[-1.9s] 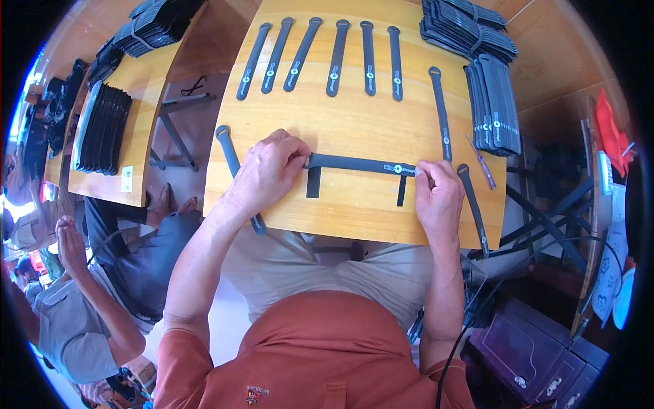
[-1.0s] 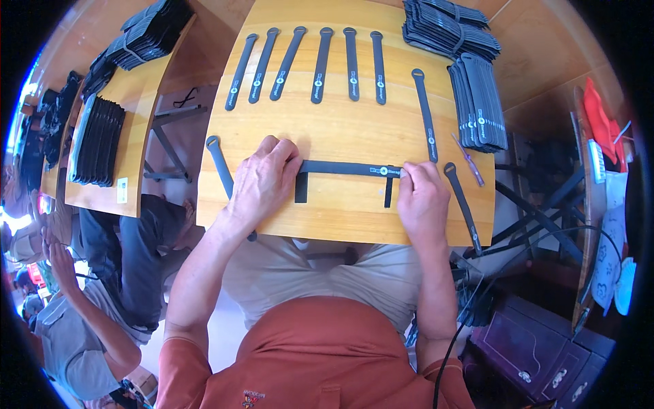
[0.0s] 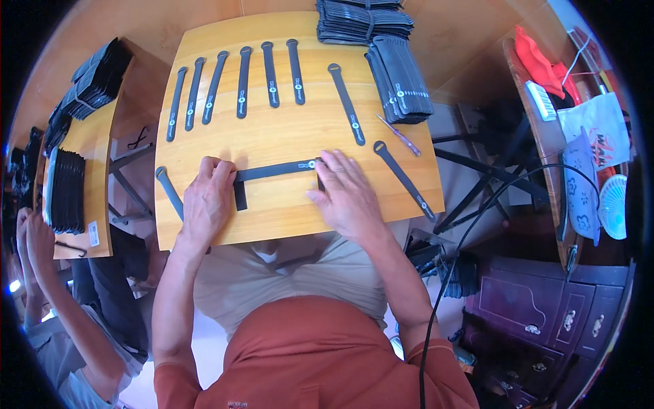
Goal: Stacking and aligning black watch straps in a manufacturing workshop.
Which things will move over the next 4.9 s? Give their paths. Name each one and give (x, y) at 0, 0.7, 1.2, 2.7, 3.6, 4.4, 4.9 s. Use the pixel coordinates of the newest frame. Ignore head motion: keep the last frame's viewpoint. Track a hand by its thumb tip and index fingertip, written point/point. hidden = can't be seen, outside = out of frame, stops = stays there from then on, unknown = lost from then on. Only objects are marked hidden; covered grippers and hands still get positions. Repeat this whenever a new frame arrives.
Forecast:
black strap with logo: (405, 180) (399, 181) (292, 222) (280, 175) stops
left hand: (231, 174)/(229, 169) (226, 187)/(222, 171) (263, 223)/(263, 217) (227, 187)/(230, 184) (226, 190)/(227, 190) stops
right hand: (310, 193)/(320, 163) (398, 188)/(398, 180) (324, 235)/(316, 220) (343, 171)/(341, 162) (340, 170)/(340, 164) (342, 171)/(341, 165) (345, 170)/(343, 165)

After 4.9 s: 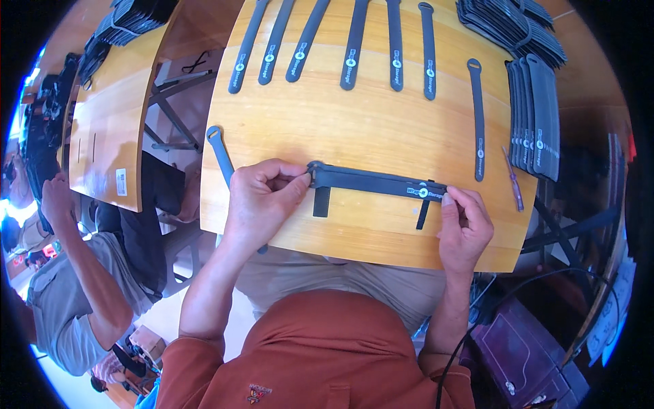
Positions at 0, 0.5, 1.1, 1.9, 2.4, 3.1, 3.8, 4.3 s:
right hand: (447, 197)/(447, 189) (447, 197)/(448, 190) (447, 197)/(447, 190) (443, 196)/(444, 190) (443, 197)/(443, 190) (444, 195)/(445, 189) (443, 193)/(444, 187) (418, 201)/(423, 180)

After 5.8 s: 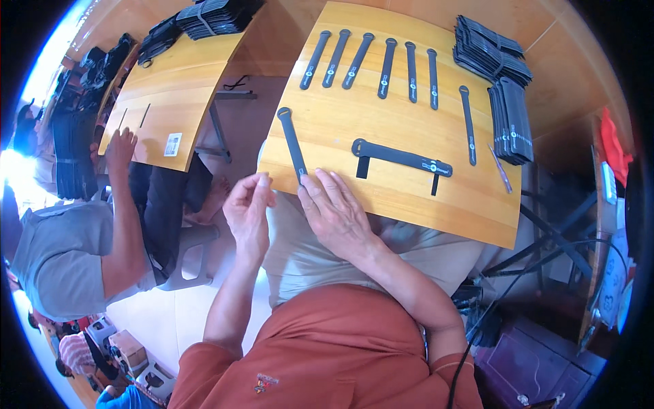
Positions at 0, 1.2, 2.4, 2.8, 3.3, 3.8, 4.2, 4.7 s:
black strap with logo: (295, 153) (389, 180) (399, 171) stops
left hand: (265, 179)/(269, 177) (339, 162)/(344, 163) (349, 158)/(347, 157) stops
right hand: (309, 213)/(306, 191) (439, 198)/(440, 189) (453, 184)/(452, 177) stops

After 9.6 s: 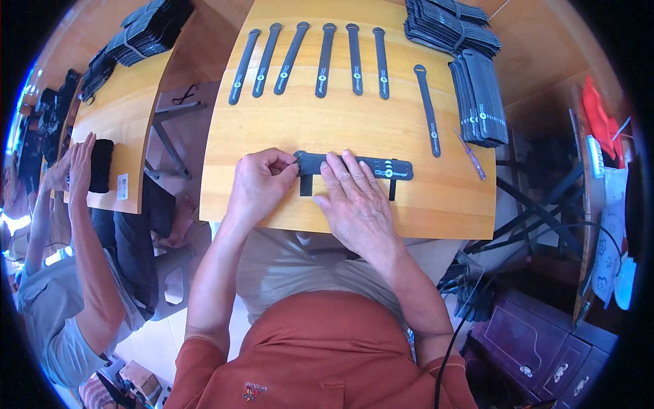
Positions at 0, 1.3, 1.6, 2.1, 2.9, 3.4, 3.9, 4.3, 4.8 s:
black strap with logo: (429, 109) (429, 109) (428, 106) (430, 112) (333, 229) (335, 214) (352, 188) (352, 175) (352, 175)
left hand: (293, 168)/(292, 163) (303, 209)/(299, 167) (299, 202)/(292, 167) (291, 198)/(286, 172) (296, 222)/(300, 220) (300, 212)/(300, 207) (291, 187)/(294, 183) (290, 175)/(292, 172) (289, 173)/(291, 170)
right hand: (318, 201)/(327, 166) (376, 195)/(385, 167) (426, 141)/(435, 134) (441, 141)/(445, 141) (387, 237)/(380, 229) (393, 228)/(395, 220) (410, 194)/(413, 182) (410, 183)/(412, 176) (411, 179)/(410, 172)

